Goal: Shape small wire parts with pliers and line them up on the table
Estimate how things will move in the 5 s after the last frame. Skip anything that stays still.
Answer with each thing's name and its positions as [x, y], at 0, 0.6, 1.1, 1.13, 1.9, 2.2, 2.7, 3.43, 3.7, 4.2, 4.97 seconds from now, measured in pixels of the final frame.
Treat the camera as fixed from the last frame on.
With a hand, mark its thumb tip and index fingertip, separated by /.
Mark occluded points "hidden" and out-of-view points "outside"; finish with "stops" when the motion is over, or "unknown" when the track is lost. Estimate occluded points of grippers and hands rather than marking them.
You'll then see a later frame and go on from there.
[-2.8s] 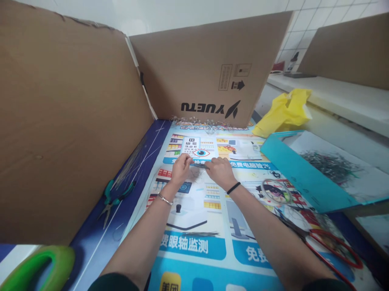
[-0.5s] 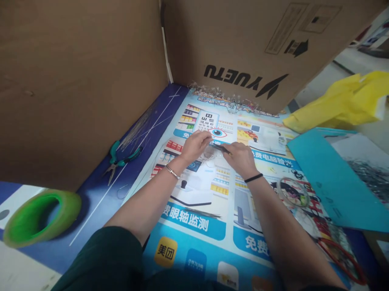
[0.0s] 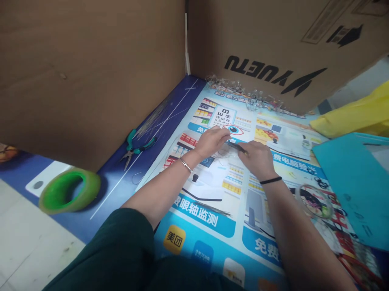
right hand: [241, 150]/[238, 145] [240, 151]/[236, 147] [239, 151]/[235, 147] [239, 151]/[235, 147] [236, 152]/[233, 149] [236, 153]/[232, 149] [235, 153]/[232, 149] [236, 152]/[233, 151] stops

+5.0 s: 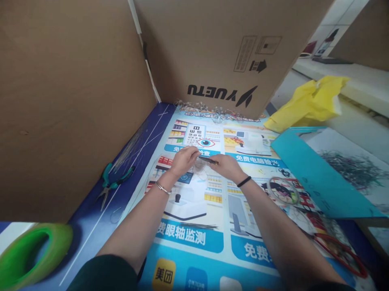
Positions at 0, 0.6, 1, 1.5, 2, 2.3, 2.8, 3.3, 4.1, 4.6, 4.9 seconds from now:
right hand: [210, 164]/[209, 164] [206, 160]/[204, 159] [204, 163]/[204, 163] [206, 163]/[205, 162] [202, 163]/[202, 164] [202, 164]/[203, 167] stops

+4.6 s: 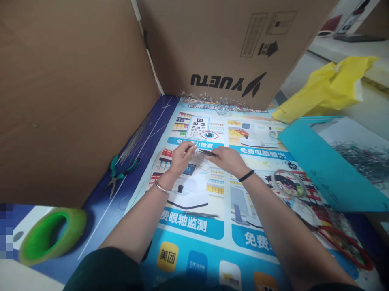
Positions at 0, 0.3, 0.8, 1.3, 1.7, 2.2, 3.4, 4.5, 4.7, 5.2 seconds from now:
thin silver wire piece: [198, 157] [199, 158] [199, 158] [199, 158] [199, 159] [196, 155] [187, 155] [186, 155] [187, 155] [198, 155]
left hand: [196, 147]/[195, 150] [197, 148]/[196, 151] [197, 148]/[196, 151] [197, 148]/[196, 151] [197, 148]/[196, 152] [193, 144]/[191, 148] [173, 137]/[174, 141] [174, 137]/[175, 142] [175, 138]/[177, 142] [197, 145]/[198, 147]
right hand: [207, 157]/[214, 159] [206, 158]/[213, 159] [206, 159]/[213, 159] [206, 159]/[213, 159] [206, 158]/[213, 159] [208, 152]/[213, 158] [218, 160]/[222, 161] [218, 158]/[219, 162] [218, 158]/[221, 161] [213, 151]/[218, 151]

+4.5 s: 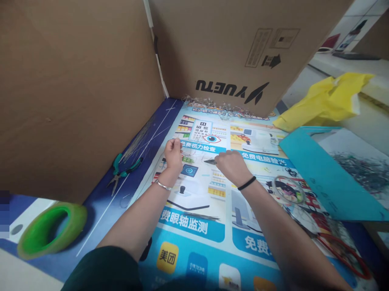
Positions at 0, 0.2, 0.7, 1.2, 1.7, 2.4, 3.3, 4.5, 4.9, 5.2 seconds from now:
dark needle-nose pliers: [212, 162] [213, 161] [215, 151] [211, 155] [215, 150] [218, 150] [215, 153] [220, 149] stops
thin silver wire piece: [189, 157] [190, 156] [202, 157] [202, 159] [204, 158] [201, 156] [201, 158] [210, 159] stops
left hand: [178, 139]/[179, 143] [180, 139]/[181, 144] [201, 147]/[202, 149] [202, 149]/[202, 153] [204, 151]/[203, 155] [199, 146]/[198, 148] [200, 147]/[200, 148] [207, 154]/[207, 155] stops
right hand: [220, 162]/[222, 166] [220, 162]/[223, 165] [216, 154]/[221, 154] [213, 158]/[216, 157] [222, 151]/[222, 150] [217, 151]/[221, 151] [214, 155]/[217, 154] [219, 151]/[222, 153] [220, 150]/[223, 152] [222, 151]/[225, 151]

